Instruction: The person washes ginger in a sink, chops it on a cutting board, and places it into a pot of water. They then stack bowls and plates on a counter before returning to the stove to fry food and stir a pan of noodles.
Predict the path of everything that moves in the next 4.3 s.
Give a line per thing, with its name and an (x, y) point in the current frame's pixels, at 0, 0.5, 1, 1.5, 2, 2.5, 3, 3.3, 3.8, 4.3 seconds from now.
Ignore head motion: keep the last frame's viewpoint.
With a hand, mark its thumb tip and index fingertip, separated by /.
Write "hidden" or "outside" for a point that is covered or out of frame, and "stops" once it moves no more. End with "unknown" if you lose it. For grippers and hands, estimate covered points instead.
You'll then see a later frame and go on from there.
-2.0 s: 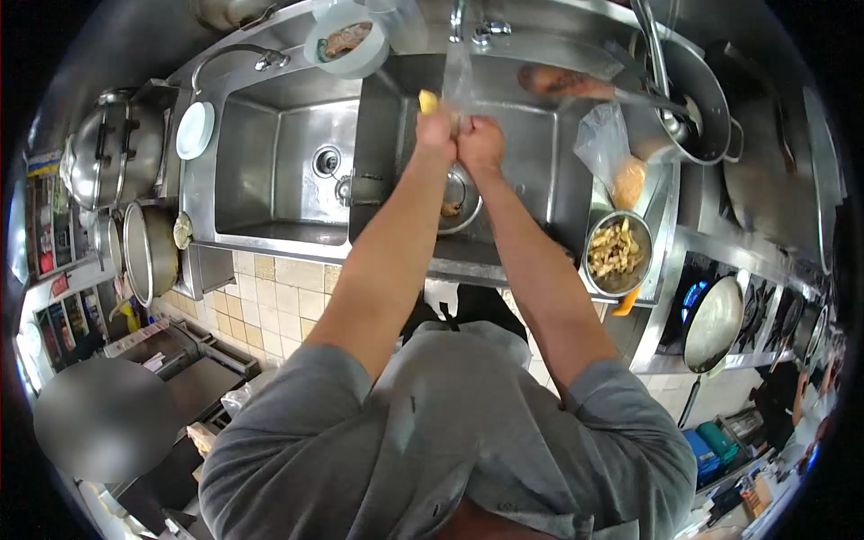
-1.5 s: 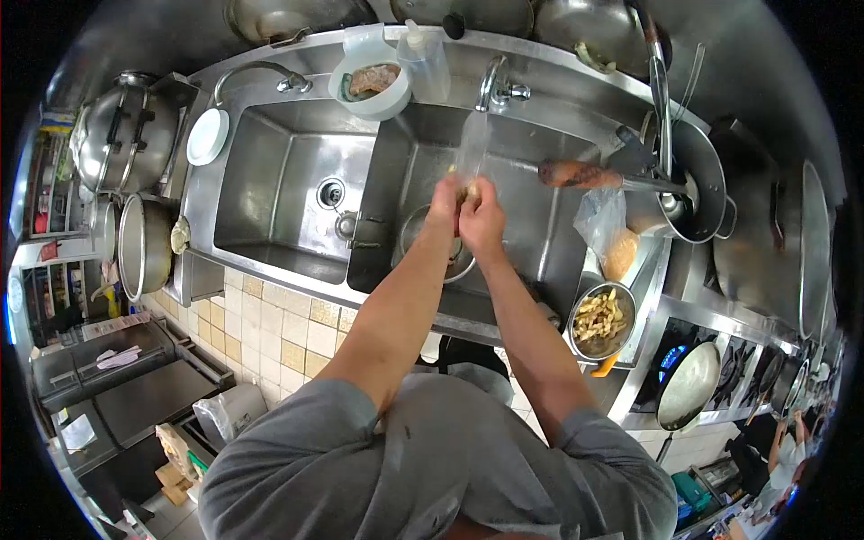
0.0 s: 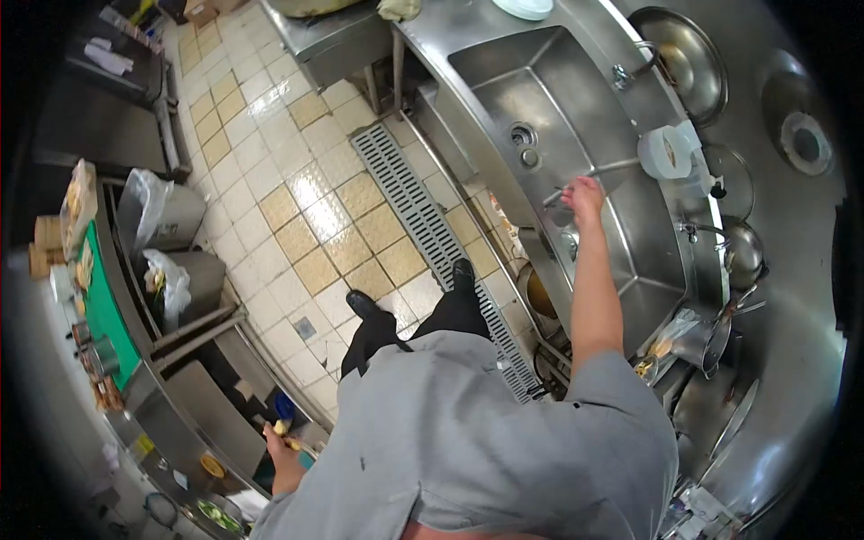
peeled ginger chunk: (283, 431) (279, 348) (276, 400) (176, 357) (114, 366) (103, 346) (96, 331) (84, 320) stops
left hand: (266, 421)/(279, 424) (257, 335)/(261, 335) (253, 391)/(256, 390) (159, 353)/(150, 329) (108, 363)/(108, 360) (94, 321)/(96, 325) (95, 316)/(94, 326) (95, 347)/(95, 352) (97, 329)/(93, 336) (89, 325)/(86, 325)
right hand: (573, 174)/(575, 172) (500, 174)/(499, 168) (525, 100)/(524, 100) (151, 331)/(142, 328) (70, 307)/(73, 305) (83, 360)/(80, 355) (42, 356)/(41, 354) unknown

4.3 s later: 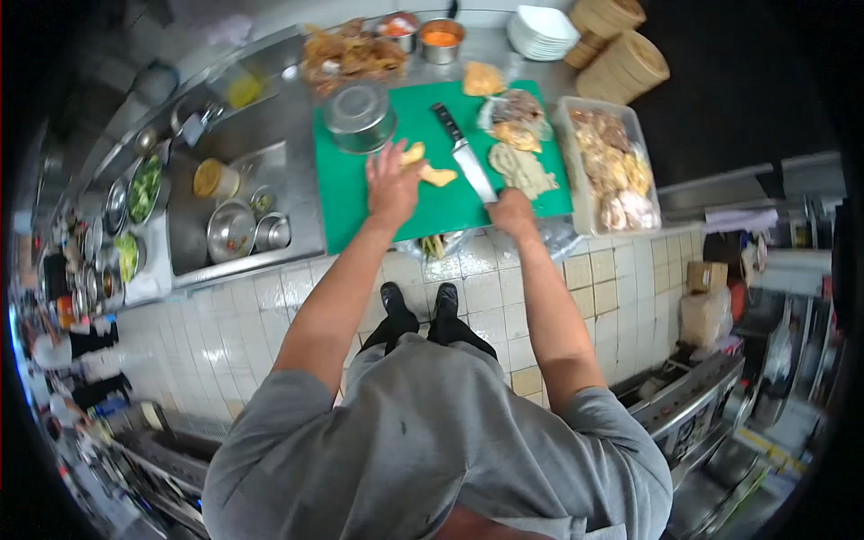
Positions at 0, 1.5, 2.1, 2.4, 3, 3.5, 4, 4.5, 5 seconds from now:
curved peeled ginger piece: (397, 179) (397, 179) (397, 179) (397, 179) (439, 191) (428, 177) stops
black-handled chef's knife: (464, 153) (500, 148) (463, 190) (502, 157) (492, 212) (472, 196) (454, 195) (447, 191) (455, 190)
left hand: (418, 172)/(424, 160) (419, 226)/(412, 212) (420, 232)/(413, 218) (440, 222)/(435, 208) (420, 190)/(421, 180) (420, 205)/(420, 186) (405, 203)/(404, 191) (402, 206)/(397, 199) (406, 208)/(400, 202)
right hand: (494, 206)/(504, 198) (513, 196)/(509, 201) (496, 217)/(501, 234) (524, 205)/(515, 224) (517, 251)/(511, 267) (500, 229)/(501, 246) (487, 228)/(491, 245) (480, 218)/(486, 234) (487, 205)/(491, 224)

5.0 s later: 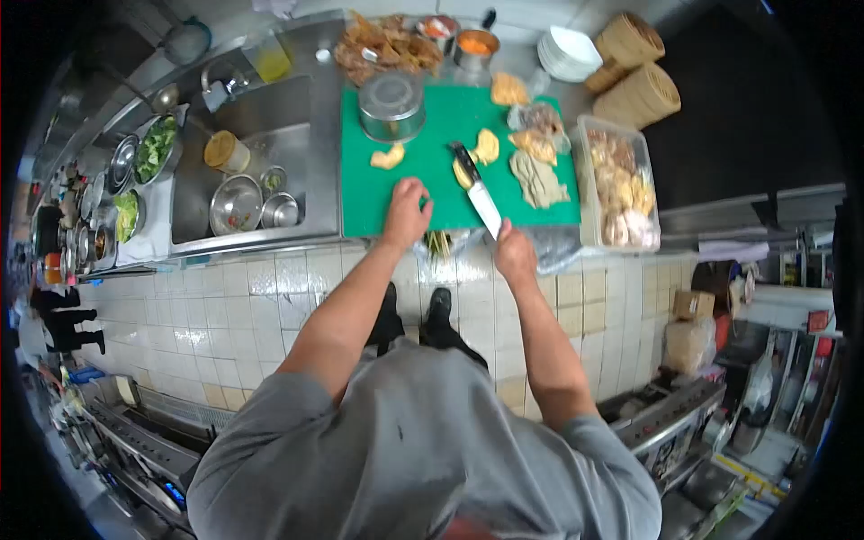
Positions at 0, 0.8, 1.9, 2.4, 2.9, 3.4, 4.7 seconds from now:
peeled ginger chunk: (487, 146) (487, 146) (487, 146) (487, 146) (487, 146) (487, 146) (193, 162)
black-handled chef's knife: (477, 188) (517, 179) (502, 141) (495, 155) (507, 159) (452, 158) (378, 131)
left hand: (429, 199)/(425, 191) (464, 189)/(464, 170) (410, 193)/(406, 182) (410, 199)/(403, 189) (413, 192)/(410, 174) (392, 183)/(394, 167) (183, 157)/(191, 142)
right hand: (506, 205)/(507, 225) (533, 222)/(523, 239) (513, 195)/(504, 207) (492, 209)/(487, 225) (509, 208)/(500, 226) (477, 193)/(482, 201) (219, 94)/(224, 104)

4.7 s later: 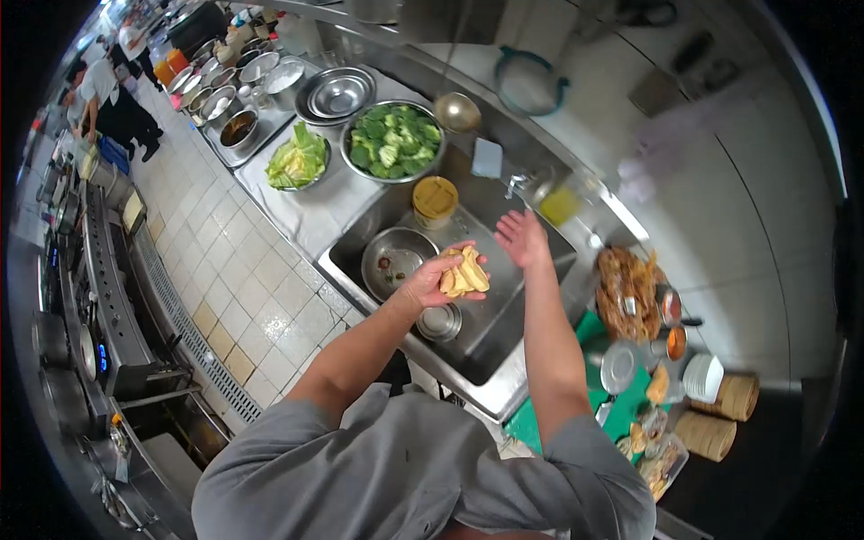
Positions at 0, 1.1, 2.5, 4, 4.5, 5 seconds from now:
peeled ginger chunk: (464, 273) (504, 242) (445, 272) outside outside hidden
left hand: (459, 254)/(473, 240) (512, 239)/(513, 230) (452, 258)/(456, 249) outside outside outside
right hand: (521, 202)/(507, 205) (517, 178)/(526, 171) (499, 268)/(500, 266) outside/(361, 537) outside (380, 451)/(388, 444)

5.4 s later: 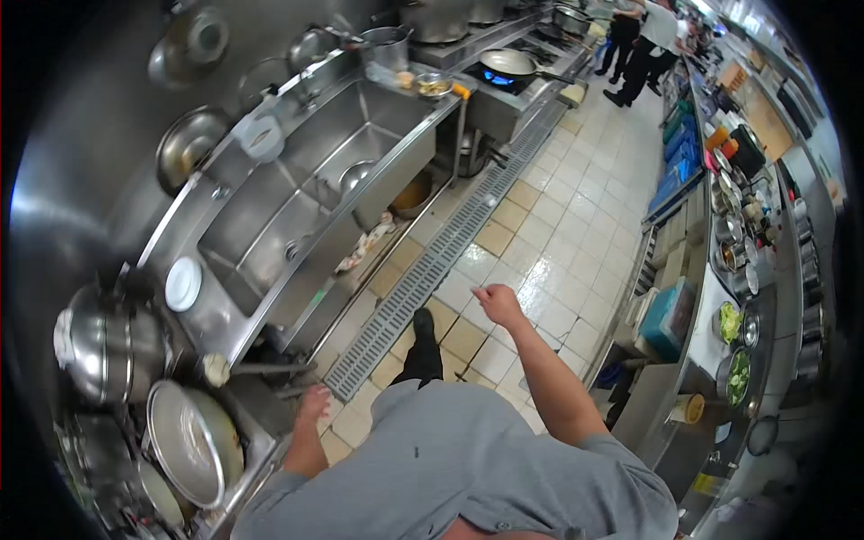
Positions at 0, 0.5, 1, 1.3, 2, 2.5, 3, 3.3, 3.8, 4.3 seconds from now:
clear plastic bag: (387, 76) (387, 76) (387, 76) (364, 85) (323, 119) (318, 103) (331, 105) (315, 112) (328, 114) (330, 112)
bundle of yellow noodles: (404, 80) (404, 80) (404, 80) (370, 96) (321, 130) (333, 121) (345, 113) (340, 118) (333, 127) (334, 126)
left hand: (330, 390)/(326, 384) (390, 117)/(391, 120) (369, 67)/(372, 73) (355, 78)/(357, 81) (317, 113)/(310, 111) (328, 94)/(325, 95) (319, 92)/(313, 93) (316, 121)/(329, 119) (324, 129)/(327, 124) (315, 119)/(324, 112)
right hand: (480, 292)/(489, 301) (573, 305)/(575, 310) (577, 218)/(578, 220) (478, 69)/(477, 78) (311, 93)/(311, 94) (330, 110)/(328, 113) (327, 92)/(324, 90) (318, 89)/(316, 90) stops

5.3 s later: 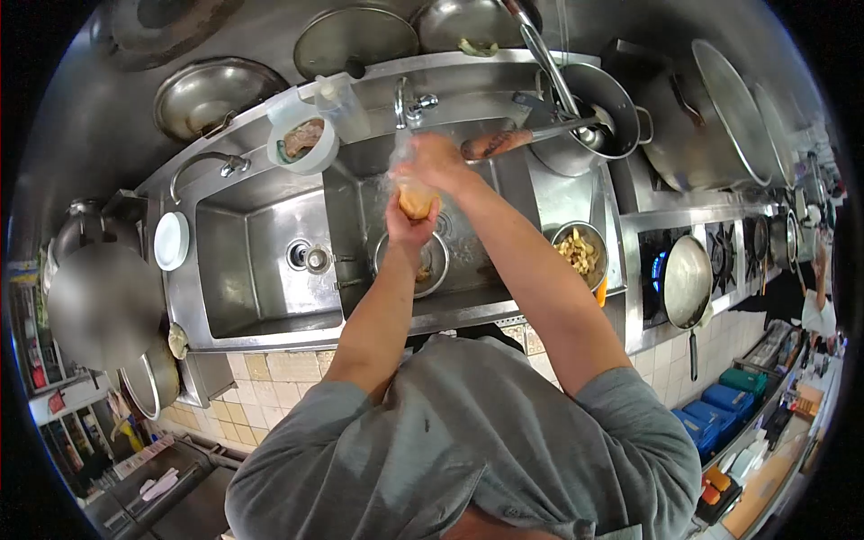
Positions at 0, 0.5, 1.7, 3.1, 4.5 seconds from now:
clear plastic bag: (414, 186) (404, 181) (438, 218) (339, 241) (411, 169)
bundle of yellow noodles: (416, 201) (402, 192) (481, 217) (459, 236) (680, 286)
left hand: (399, 188)/(412, 177) (377, 180)/(396, 169) (381, 183)/(396, 198) (326, 243)/(321, 253) (397, 153)/(394, 145)
right hand: (394, 167)/(412, 148) (399, 162)/(420, 143) (498, 199)/(477, 197) (458, 229)/(471, 210) (699, 281)/(702, 284)

